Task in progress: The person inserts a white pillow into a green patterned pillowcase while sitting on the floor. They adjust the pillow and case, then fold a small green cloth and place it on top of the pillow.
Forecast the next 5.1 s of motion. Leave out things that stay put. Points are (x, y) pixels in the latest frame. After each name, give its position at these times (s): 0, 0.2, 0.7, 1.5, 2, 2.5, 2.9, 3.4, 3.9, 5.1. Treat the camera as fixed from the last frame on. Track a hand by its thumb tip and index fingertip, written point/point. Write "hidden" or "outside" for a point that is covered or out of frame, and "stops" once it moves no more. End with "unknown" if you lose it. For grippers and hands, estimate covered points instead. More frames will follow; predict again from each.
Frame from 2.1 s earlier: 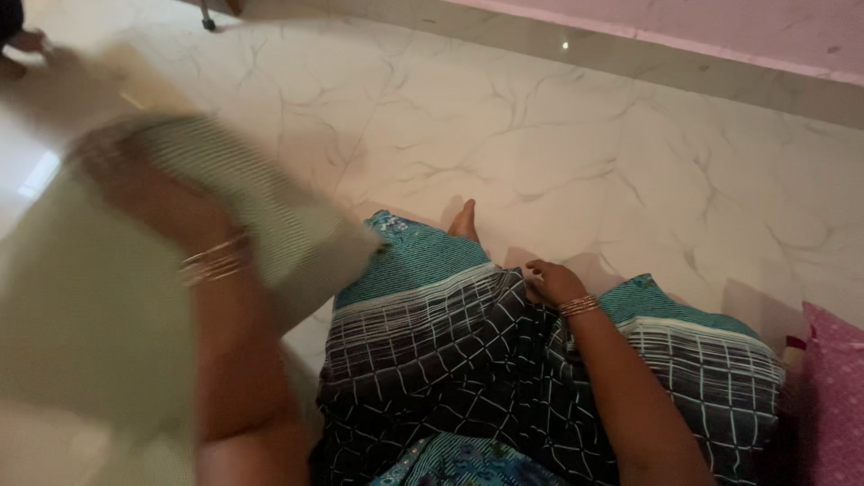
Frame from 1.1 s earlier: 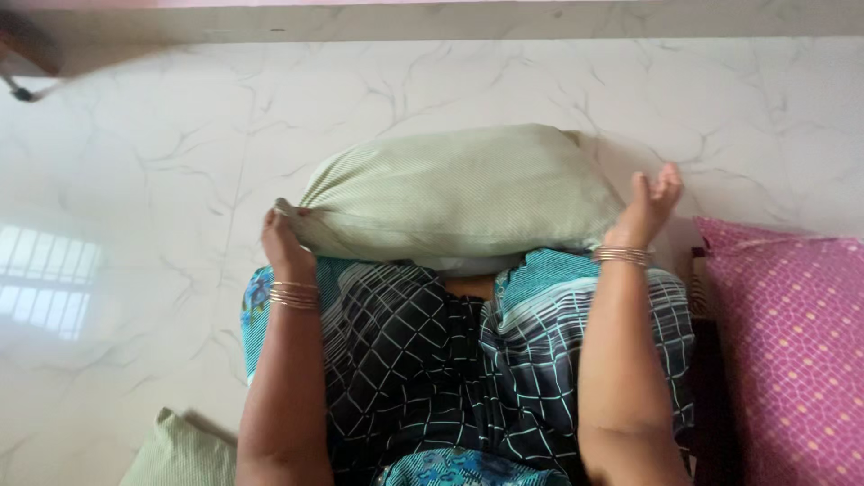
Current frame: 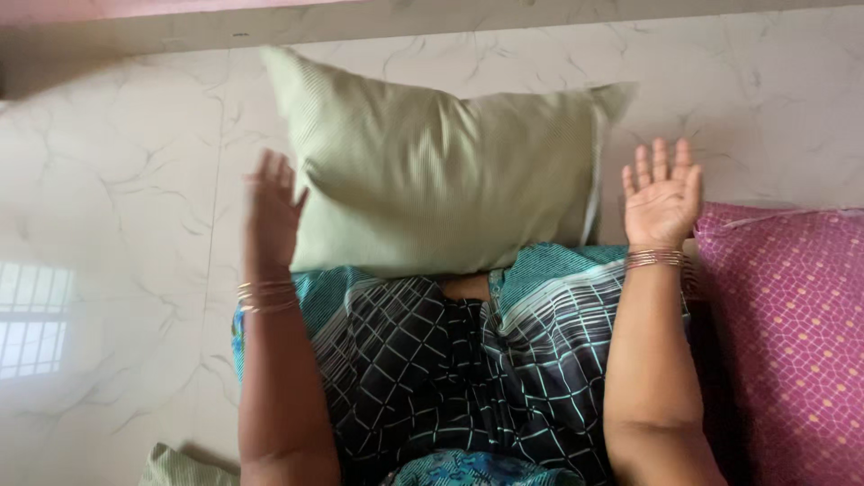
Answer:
green checked pillowcase: (443, 175) (424, 147) (424, 147) (421, 148) (388, 146) (379, 148) (378, 145) (376, 145) (407, 150) (359, 136)
white pillow: hidden (547, 124) (547, 124) (553, 143) (512, 157) (479, 185) (482, 186) (456, 213) (455, 242) (381, 216)
left hand: (246, 179)/(267, 152) (334, 203)/(306, 187) (361, 223)/(347, 210) (374, 232)/(364, 218) (430, 246)/(425, 235) (434, 235)/(424, 244) (437, 247)/(427, 247) (391, 226)/(385, 216) (370, 217)/(365, 212) (274, 227)/(294, 216)
right hand: (700, 167)/(683, 134) (666, 171)/(661, 154) (569, 194)/(572, 173) (539, 218)/(557, 216) (499, 222)/(496, 218) (454, 259)/(446, 248) (461, 229)/(463, 246) (457, 251)/(456, 257) (429, 282)/(447, 293) (481, 225)/(482, 200)

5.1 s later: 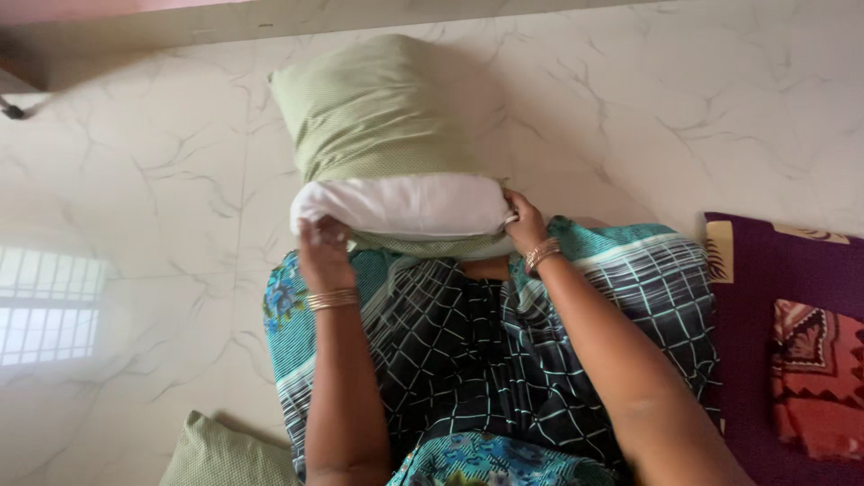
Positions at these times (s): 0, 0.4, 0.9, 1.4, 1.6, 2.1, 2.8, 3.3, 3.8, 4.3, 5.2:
green checked pillowcase: (381, 124) (387, 127) (479, 135) (480, 133) (481, 133) (475, 123) (479, 102) (475, 107) (468, 110) (510, 97) (611, 93)
white pillow: (401, 205) (403, 212) (411, 218) (415, 216) (417, 220) (403, 197) (432, 204) (441, 225) (430, 225) (446, 219) (511, 216)
left hand: (297, 215)/(316, 205) (414, 218)/(354, 206) (447, 239)/(438, 235) (469, 256)/(447, 246) (474, 247)/(477, 258) (429, 227)/(433, 225) (451, 256)/(439, 267) (381, 206)/(368, 201) (352, 184)/(355, 189) (436, 233)/(424, 208) (507, 305)/(482, 307)
right hand: (502, 216)/(503, 190) (500, 241)/(484, 219) (469, 262)/(461, 252) (478, 249)/(476, 237) (476, 253)/(475, 241) (471, 262)/(463, 224) (529, 196)/(524, 163) (462, 221)/(461, 200) (438, 249)/(464, 206) (481, 231)/(479, 205) (592, 158)/(590, 133)

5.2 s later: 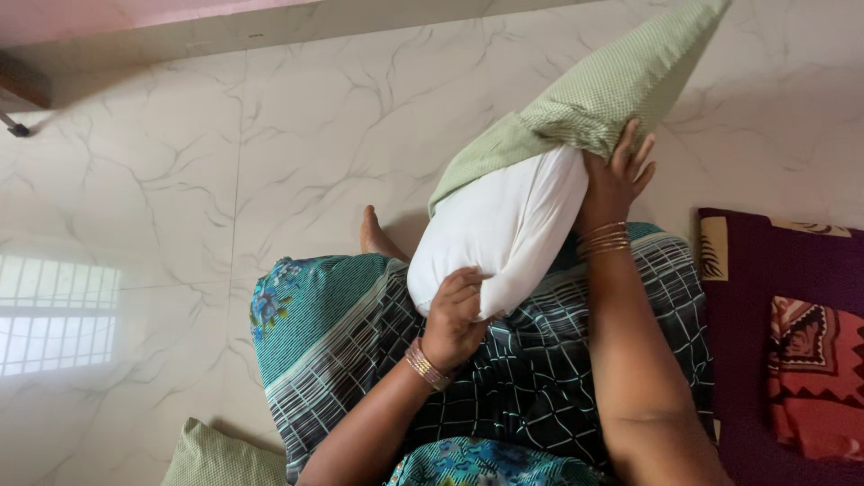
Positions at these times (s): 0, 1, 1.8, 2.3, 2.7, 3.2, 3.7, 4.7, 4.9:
green checked pillowcase: (594, 97) (474, 96) (492, 101) (522, 126) (510, 143) (509, 159) (570, 143) (572, 140) (576, 152)
white pillow: (499, 223) (386, 182) (394, 172) (411, 198) (398, 210) (386, 215) (414, 170) (421, 204) (415, 205)
left hand: (500, 311)/(475, 314) (446, 259)/(385, 228) (419, 227)/(423, 216) (345, 250)/(331, 243) (362, 271)/(356, 261) (326, 173)/(329, 197) (347, 193)/(339, 176) (323, 215)/(314, 206) (331, 226)/(318, 206)
right hand: (580, 162)/(576, 136) (510, 205)/(518, 173) (470, 233)/(470, 186) (506, 211)/(522, 156) (504, 207)/(512, 177) (454, 280)/(460, 224) (449, 271)/(448, 230) (552, 189)/(562, 139) (532, 199)/(534, 156)

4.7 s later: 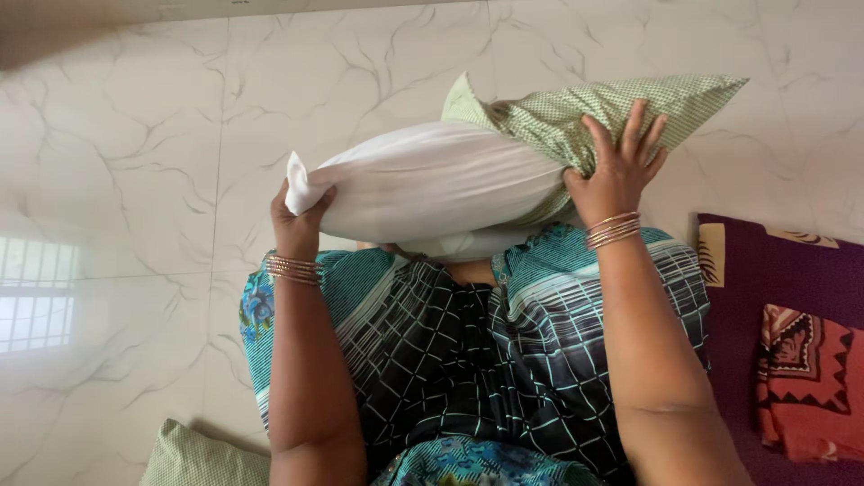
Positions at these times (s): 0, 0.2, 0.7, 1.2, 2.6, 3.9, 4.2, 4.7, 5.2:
green checked pillowcase: (594, 124) (600, 137) (638, 135) (642, 123) (557, 64) (581, 185) (603, 172) (645, 228) (564, 221)
white pillow: (435, 182) (432, 182) (474, 177) (449, 135) (396, 34) (307, 157) (375, 122) (432, 107) (432, 107)
left hand: (332, 189)/(323, 179) (340, 201)/(327, 180) (331, 215)/(334, 195) (326, 168)/(307, 157) (287, 145)/(307, 162) (265, 215)/(264, 219) (403, 226)/(401, 226) (435, 271)/(433, 265) (467, 276)/(460, 269)
right hand: (569, 174)/(585, 122) (549, 183)/(558, 139) (620, 168)/(612, 127) (617, 139)/(676, 107) (579, 179)/(616, 153) (763, 180)/(778, 175) (794, 228)/(781, 210) (703, 245)/(733, 193) (657, 216)/(660, 201)

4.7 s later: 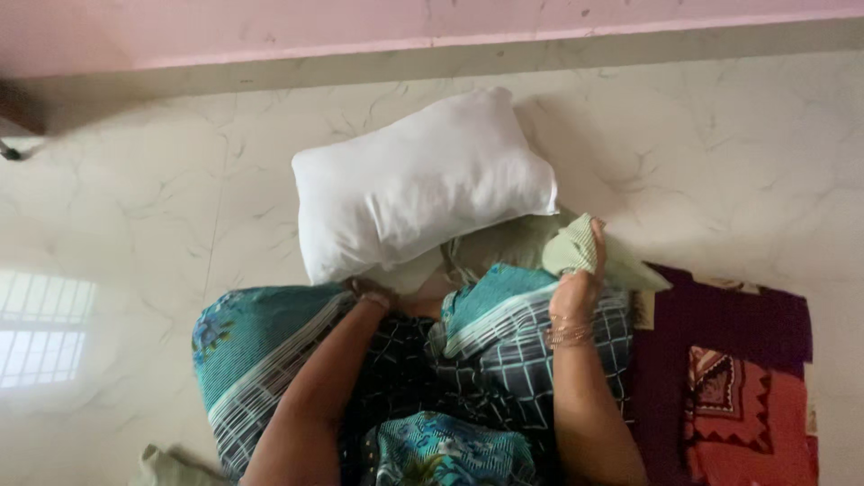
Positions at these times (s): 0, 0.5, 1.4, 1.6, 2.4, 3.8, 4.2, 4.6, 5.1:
green checked pillowcase: (547, 250) (502, 254) (411, 194) (410, 194) (362, 223) (349, 69) (381, 162) (397, 175) (433, 189)
left hand: (402, 301)/(401, 298) (428, 305)/(424, 300) (333, 241)/(314, 229) (323, 242)/(312, 224) (309, 214)/(291, 196) (11, 68)/(8, 54) (276, 260)/(269, 230) (330, 279)/(312, 214) (316, 242)/(325, 234)
right hand: (584, 260)/(601, 223) (569, 249)/(572, 238) (418, 243)/(419, 211) (488, 230)/(498, 213) (463, 244)/(469, 240) (666, 59)/(649, 41) (554, 213)/(551, 195) (536, 189)/(554, 187) (567, 239)/(569, 244)

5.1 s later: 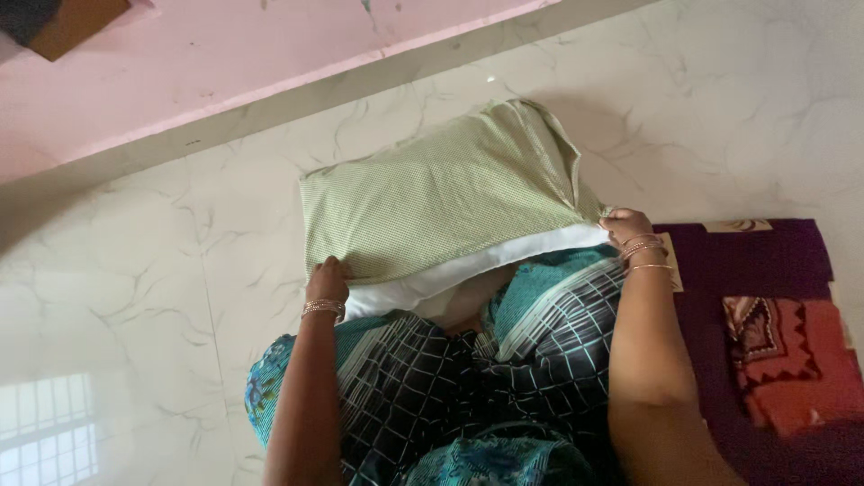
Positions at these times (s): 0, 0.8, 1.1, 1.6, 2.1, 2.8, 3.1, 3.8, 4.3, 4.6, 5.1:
green checked pillowcase: (445, 196) (491, 194) (489, 190) (420, 185) (397, 193) (438, 214) (438, 211) (457, 222) (459, 222) (460, 227) (474, 260)
left hand: (339, 280)/(346, 269) (336, 271)/(335, 263) (342, 261)/(345, 257) (406, 279)/(405, 272) (404, 272)/(400, 266) (391, 269)/(382, 263) (370, 263)/(370, 262) (372, 237)/(378, 236) (371, 226)/(381, 224) (366, 219)/(372, 207) (236, 258)/(251, 251)
right hand: (596, 215)/(598, 218) (695, 200)/(684, 206) (688, 197)/(679, 201) (408, 262)/(405, 255) (401, 280)/(397, 264) (587, 248)/(580, 244) (602, 252)/(596, 247) (613, 247)/(605, 244) (611, 246)/(603, 244) (614, 246)/(606, 244) (715, 256)/(706, 262)

